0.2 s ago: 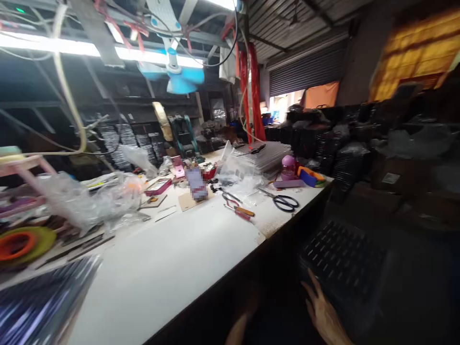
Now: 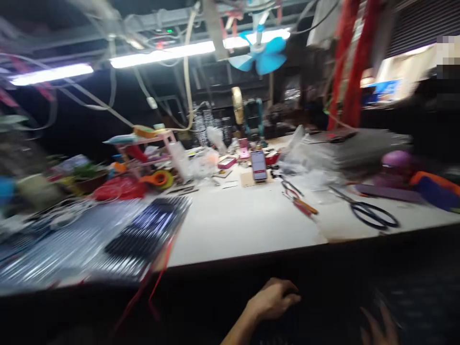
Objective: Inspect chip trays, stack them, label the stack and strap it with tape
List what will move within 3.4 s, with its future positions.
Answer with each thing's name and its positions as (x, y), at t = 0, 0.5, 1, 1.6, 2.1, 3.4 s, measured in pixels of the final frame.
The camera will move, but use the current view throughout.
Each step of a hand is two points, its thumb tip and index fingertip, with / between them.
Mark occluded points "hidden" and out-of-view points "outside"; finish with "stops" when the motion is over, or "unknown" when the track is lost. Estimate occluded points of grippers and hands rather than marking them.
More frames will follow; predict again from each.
clear plastic tray of black chips: (149, 230) (149, 230) (149, 230) (132, 252) (203, 250) (233, 215)
left hand: (299, 299)/(300, 293) (117, 299)/(121, 289) (143, 269)/(135, 258) (84, 289)/(87, 292) (151, 249)/(159, 250) (191, 226)/(190, 220)

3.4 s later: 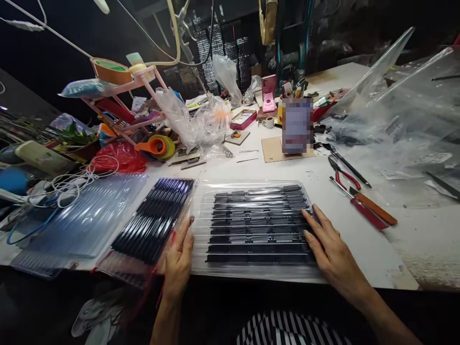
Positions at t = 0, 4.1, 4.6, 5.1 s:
clear plastic tray of black chips: (253, 228) (260, 255) (262, 251) (256, 254)
left hand: (194, 232)/(192, 218) (186, 238)/(189, 218) (188, 239)/(192, 220) (180, 237)/(187, 220)
right hand: (308, 233)/(302, 210) (322, 236)/(322, 226) (327, 247)/(326, 224) unknown

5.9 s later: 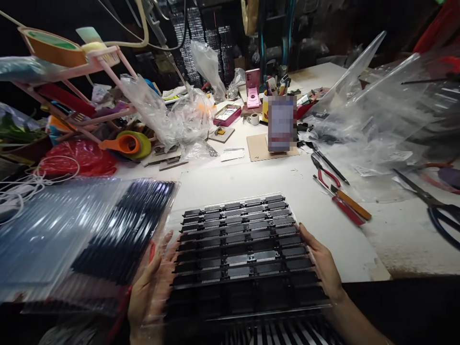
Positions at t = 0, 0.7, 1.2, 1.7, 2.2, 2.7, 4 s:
clear plastic tray of black chips: (237, 259) (241, 254) (239, 256) (238, 254) (236, 246) (237, 244) (232, 244)
left hand: (162, 255)/(170, 231) (159, 247)/(167, 229) (159, 250)/(168, 232) (158, 247)/(168, 230) (155, 251)/(168, 229) (161, 248)/(169, 226) (154, 257)/(160, 232)
right hand: (295, 225)/(285, 220) (293, 239)/(299, 224) (303, 224)/(291, 217) (300, 228)/(294, 211) (300, 223)/(283, 212) (298, 224)/(289, 209) (287, 231)/(286, 225)

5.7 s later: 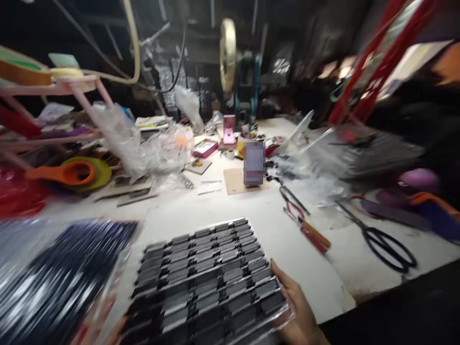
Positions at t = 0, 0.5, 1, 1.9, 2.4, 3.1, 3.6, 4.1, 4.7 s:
clear plastic tray of black chips: (205, 286) (211, 255) (211, 277) (218, 284) (212, 278) (217, 267) (216, 272) (213, 269) (213, 265)
right hand: (266, 258)/(249, 260) (277, 251)/(257, 249) (271, 266)/(267, 259) unknown

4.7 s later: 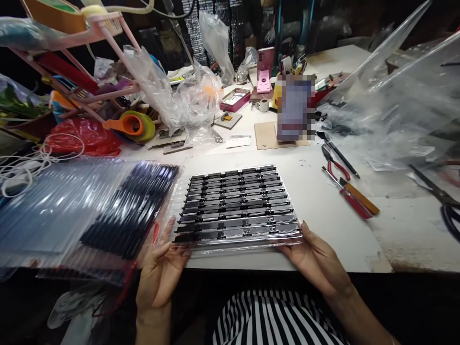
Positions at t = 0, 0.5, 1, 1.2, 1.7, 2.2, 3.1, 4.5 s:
clear plastic tray of black chips: (234, 206) (235, 208) (234, 212) (228, 215) (227, 210) (227, 204) (222, 227) (244, 222)
left hand: (170, 241)/(171, 217) (173, 241)/(177, 219) (170, 241)/(175, 221) (168, 241)/(175, 220) (156, 233)/(167, 219) (154, 230)/(161, 226) (160, 246)/(152, 229) (245, 183)/(234, 166)
right hand: (299, 220)/(285, 209) (303, 230)/(288, 215) unknown

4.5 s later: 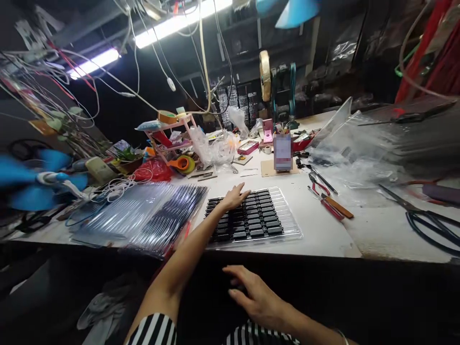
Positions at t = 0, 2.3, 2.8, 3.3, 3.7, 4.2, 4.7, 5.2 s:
smartphone in a pink case: (267, 127) (266, 119) (263, 112) (247, 144) (224, 157) (222, 152) stops
right hand: (233, 294)/(223, 270) (259, 117)/(265, 114) (256, 88)/(256, 93) (240, 113)/(229, 122) (219, 124)/(212, 131) (207, 127)/(213, 126) (209, 130)/(218, 124) (210, 128)/(218, 122)

